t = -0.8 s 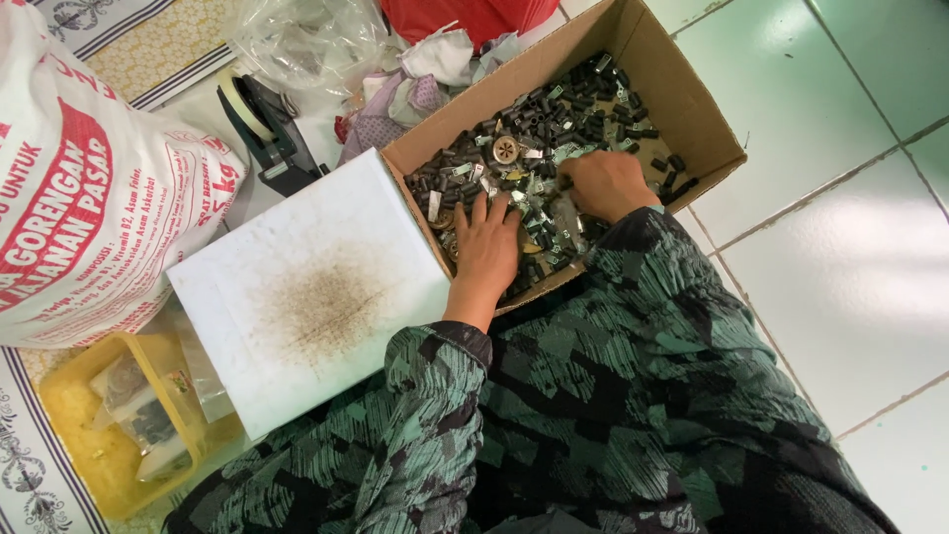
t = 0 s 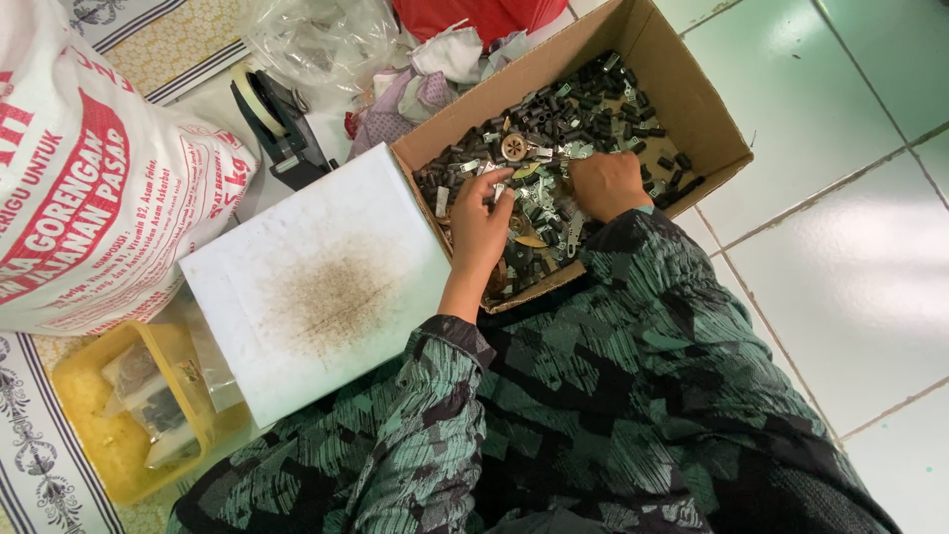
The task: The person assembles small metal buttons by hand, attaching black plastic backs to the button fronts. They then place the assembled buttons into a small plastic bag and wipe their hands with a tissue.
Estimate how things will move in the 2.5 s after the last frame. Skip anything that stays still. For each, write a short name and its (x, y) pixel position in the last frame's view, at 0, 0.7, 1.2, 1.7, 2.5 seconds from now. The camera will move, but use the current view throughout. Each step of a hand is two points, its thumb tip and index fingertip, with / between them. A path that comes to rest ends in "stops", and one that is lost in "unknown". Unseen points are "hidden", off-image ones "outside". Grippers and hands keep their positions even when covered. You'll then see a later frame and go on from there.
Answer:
small silver metal clip: (497, 191) (496, 188) (496, 188) (506, 207) (503, 215)
small metal piece: hidden hidden (563, 155) (561, 161) (531, 174)
right hand: (586, 183)/(584, 187) (577, 182)/(586, 174) (568, 151)/(577, 168) (566, 162)/(567, 151) (537, 177)/(535, 173)

